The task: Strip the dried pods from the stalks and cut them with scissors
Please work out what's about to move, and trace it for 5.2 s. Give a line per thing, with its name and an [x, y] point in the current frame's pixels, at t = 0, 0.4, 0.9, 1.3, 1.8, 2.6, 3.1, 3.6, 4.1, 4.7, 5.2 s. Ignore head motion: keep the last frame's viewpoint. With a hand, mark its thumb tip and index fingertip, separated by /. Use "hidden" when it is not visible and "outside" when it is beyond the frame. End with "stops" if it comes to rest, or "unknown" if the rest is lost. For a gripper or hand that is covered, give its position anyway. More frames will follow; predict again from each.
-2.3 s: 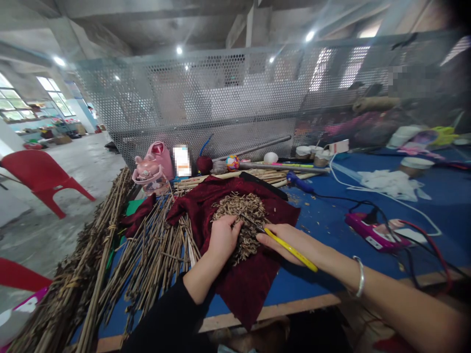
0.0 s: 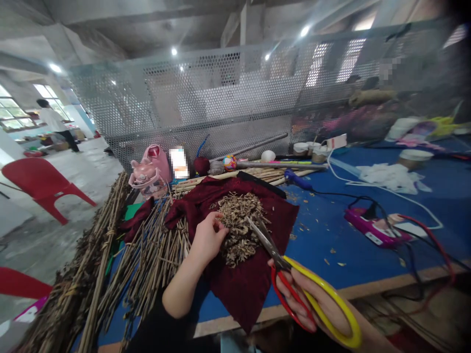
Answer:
red and yellow scissors: [287, 267] [278, 243] [255, 227] [252, 230] [284, 250] [270, 252] [269, 252] [289, 247] [290, 240] stops
pile of dried pods: [240, 226] [240, 226] [240, 226] [240, 226] [240, 226] [240, 226] [240, 226] [240, 226] [245, 227] [253, 234] [263, 240]
left hand: [226, 229]/[225, 220] [221, 215]/[215, 214] [223, 212]/[216, 213] [227, 216]/[218, 213] [228, 219]/[227, 213] [234, 215]/[229, 217] [239, 221]/[237, 224] [227, 219]/[226, 213] [232, 196]/[231, 203] [251, 207]/[251, 205] [189, 264]/[182, 242]
right hand: [290, 267]/[270, 266] [269, 254]/[260, 224] [263, 250]/[249, 219] [254, 251]/[244, 222] [270, 253]/[268, 228] [254, 253]/[262, 258] [251, 251]/[265, 264] [285, 232]/[268, 245] [297, 226]/[270, 236] [297, 226]/[271, 235] [301, 229]/[272, 235]

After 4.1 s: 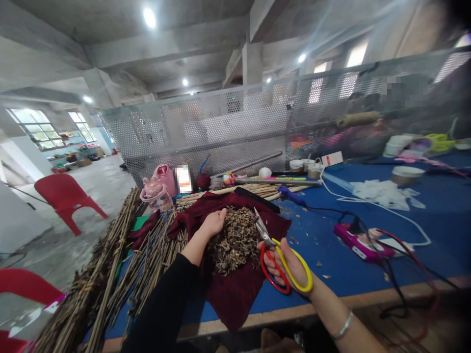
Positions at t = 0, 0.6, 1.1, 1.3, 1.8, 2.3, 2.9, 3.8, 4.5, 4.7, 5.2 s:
red and yellow scissors: [274, 250] [275, 251] [275, 252] [275, 253] [272, 254] [295, 247] [297, 255] [275, 271] [259, 259] [259, 258] [260, 253]
pile of dried pods: [236, 238] [238, 242] [237, 242] [237, 242] [237, 242] [237, 242] [246, 244] [226, 241] stops
left hand: [227, 210]/[228, 217] [243, 220]/[244, 218] [187, 271]/[182, 251] [172, 266]/[168, 249] [199, 237]/[199, 229] [244, 214]/[242, 211] [252, 221]/[254, 215] [230, 239]/[228, 224] [235, 242]/[237, 238] stops
right hand: [278, 237]/[258, 247] [279, 238]/[259, 246] [281, 239]/[260, 246] [280, 240]/[260, 246] [283, 239]/[255, 248] [310, 234]/[276, 240] [308, 241]/[280, 244] [271, 255]/[264, 276] [249, 239]/[250, 263] [244, 242]/[250, 262] [244, 243]/[251, 260]

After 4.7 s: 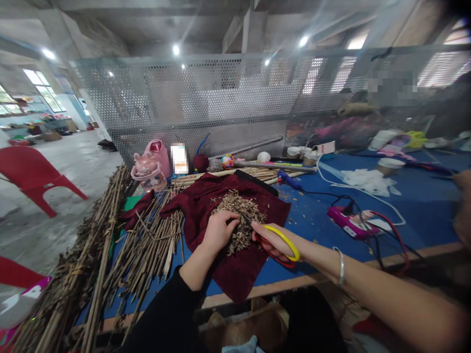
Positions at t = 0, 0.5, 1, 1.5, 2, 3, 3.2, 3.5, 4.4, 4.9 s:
red and yellow scissors: [266, 236] [267, 232] [267, 234] [285, 236] [286, 257] [283, 264] [279, 262] [276, 262] [264, 245] [299, 248]
left hand: [238, 221]/[240, 218] [238, 222]/[241, 219] [240, 223]/[246, 223] [226, 224]/[220, 217] [227, 228]/[226, 216] [221, 223]/[225, 211] [227, 228]/[224, 202] [224, 217]/[224, 213] [235, 221]/[229, 219] [221, 220]/[220, 198]
right hand: [252, 221]/[255, 240] [251, 223]/[257, 239] [254, 218]/[255, 238] [283, 218]/[265, 236] [284, 240]/[267, 257] [277, 244]/[266, 271] [272, 243]/[264, 272] [266, 241]/[261, 267] [250, 236]/[258, 254] [307, 238]/[279, 243]

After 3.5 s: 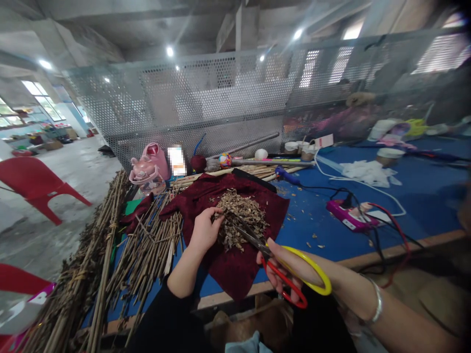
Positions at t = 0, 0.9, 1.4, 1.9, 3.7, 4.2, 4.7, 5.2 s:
red and yellow scissors: [274, 259] [261, 243] [296, 243] [299, 239] stops
left hand: [222, 216]/[222, 212] [233, 220]/[226, 218] [219, 219]/[217, 198] [210, 203]/[210, 201] [213, 196]/[217, 193] [238, 193]/[246, 190] [244, 181]/[244, 176] [257, 233]/[262, 222]
right hand: [263, 238]/[259, 264] [247, 234]/[256, 251] [303, 233]/[277, 239] [308, 232]/[282, 236] [295, 238]/[284, 249] [306, 245]/[281, 245] [303, 243]/[283, 240] [304, 232]/[283, 234]

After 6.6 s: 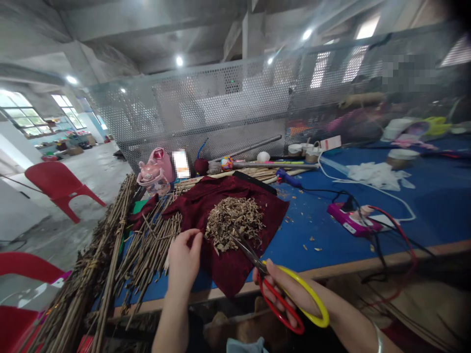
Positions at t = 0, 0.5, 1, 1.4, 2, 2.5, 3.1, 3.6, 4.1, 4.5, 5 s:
red and yellow scissors: [269, 274] [268, 270] [250, 242] [248, 241] [255, 247] [250, 241] [273, 257] [261, 248] [262, 246] [292, 245] [291, 243]
pile of dried pods: [235, 223] [235, 223] [235, 223] [235, 223] [235, 223] [235, 223] [235, 223] [235, 223] [235, 223] [235, 223] [237, 204]
maroon cloth: [230, 229] [230, 229] [230, 229] [230, 229] [230, 229] [230, 229] [230, 229] [230, 229] [230, 229] [230, 229] [226, 220]
left hand: [198, 233]/[198, 230] [221, 216]/[221, 215] [224, 214]/[224, 213] [224, 215]/[225, 214] [226, 214]/[226, 213] [227, 218]/[227, 218] [231, 225]/[231, 220] [230, 224]/[232, 222] [224, 221]/[226, 222] [252, 236]/[257, 232] [234, 215]/[235, 218]
right hand: [264, 256]/[255, 280] [260, 245]/[254, 280] [241, 221]/[236, 243] [239, 227]/[240, 246] [246, 230]/[243, 252] [239, 233]/[246, 250] [266, 250]/[270, 272] [247, 236]/[252, 256] [252, 241]/[256, 254] [292, 230]/[275, 241] [288, 230]/[276, 241]

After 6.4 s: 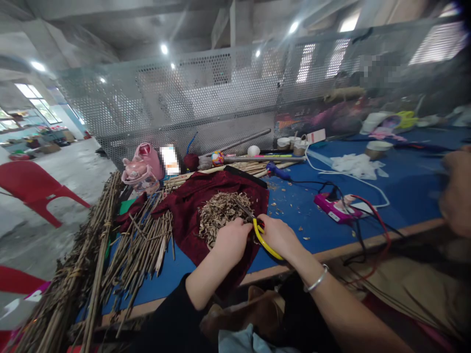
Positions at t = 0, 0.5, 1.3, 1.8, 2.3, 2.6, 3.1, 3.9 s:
red and yellow scissors: [257, 227] [257, 227] [251, 239] [257, 243] [250, 242] [251, 243] [270, 252] [262, 259]
left hand: [247, 235]/[252, 232] [225, 211]/[224, 210] [228, 215]/[224, 214] [227, 214]/[223, 213] [229, 215]/[218, 213] [227, 215]/[218, 217] [218, 198]/[224, 200] [210, 200]/[213, 200]
right hand: [262, 230]/[257, 223] [262, 231]/[258, 224] [238, 244]/[245, 235] [241, 242]/[249, 243] [237, 245]/[245, 238] [238, 244]/[246, 244] [253, 255]/[252, 245] [263, 244]/[243, 257]

